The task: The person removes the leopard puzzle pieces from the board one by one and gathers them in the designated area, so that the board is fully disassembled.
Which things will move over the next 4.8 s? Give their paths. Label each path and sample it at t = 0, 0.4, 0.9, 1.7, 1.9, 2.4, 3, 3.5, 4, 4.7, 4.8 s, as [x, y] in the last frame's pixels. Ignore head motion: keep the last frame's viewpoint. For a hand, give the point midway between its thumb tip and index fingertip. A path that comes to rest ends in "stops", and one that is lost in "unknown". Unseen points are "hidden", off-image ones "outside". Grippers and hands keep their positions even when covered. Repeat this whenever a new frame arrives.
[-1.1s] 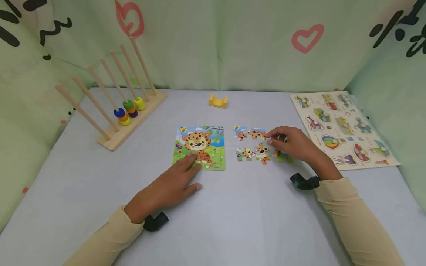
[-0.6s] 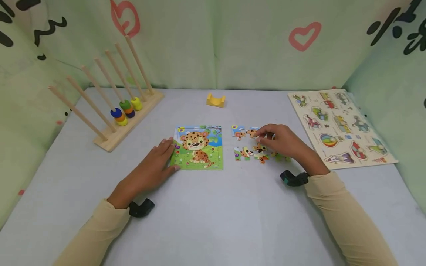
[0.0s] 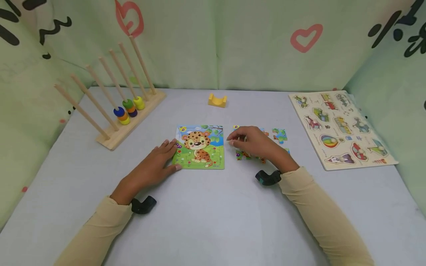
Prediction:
green grass corner puzzle piece: [184, 160] [184, 160] [184, 160] [184, 160] [184, 160] [184, 158] [185, 157] [185, 156] [185, 155] [190, 150] [193, 149]
right hand: [235, 141] [214, 142] [196, 145] [191, 149] [191, 149] [190, 149] [192, 148] [192, 148] [193, 149] [197, 141] [200, 140]

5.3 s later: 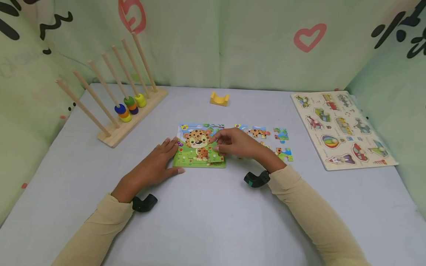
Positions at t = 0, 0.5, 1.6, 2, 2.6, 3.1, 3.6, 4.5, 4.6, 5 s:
green grass corner puzzle piece: [215, 154] [232, 163] [247, 176] stops
right hand: [218, 147] [234, 157] [249, 168] [250, 168] [244, 159] [221, 151] [205, 150] [200, 155] stops

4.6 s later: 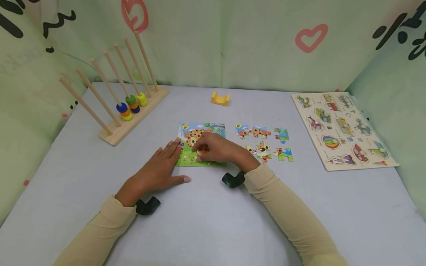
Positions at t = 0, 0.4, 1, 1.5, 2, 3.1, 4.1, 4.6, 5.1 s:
leopard body puzzle piece: [202, 157] [201, 157] [202, 156] [202, 153] [203, 149] [238, 161] [266, 173] [270, 179] [270, 178]
right hand: [201, 155] [202, 155] [201, 154] [202, 150] [205, 144] [237, 157] [265, 169] [269, 174] [269, 173]

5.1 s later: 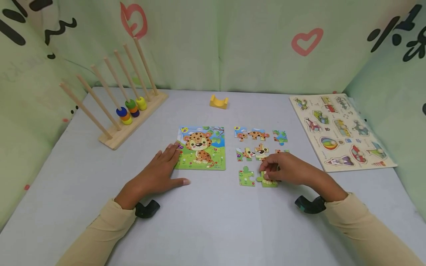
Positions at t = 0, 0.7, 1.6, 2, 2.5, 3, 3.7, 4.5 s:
leopard tail corner puzzle piece: [216, 160] [216, 160] [216, 160] [216, 160] [216, 160] [215, 163] [232, 156] [273, 162]
right hand: [268, 174] [261, 166] [224, 157] [218, 153] [217, 157] [216, 159] [236, 149] [273, 153]

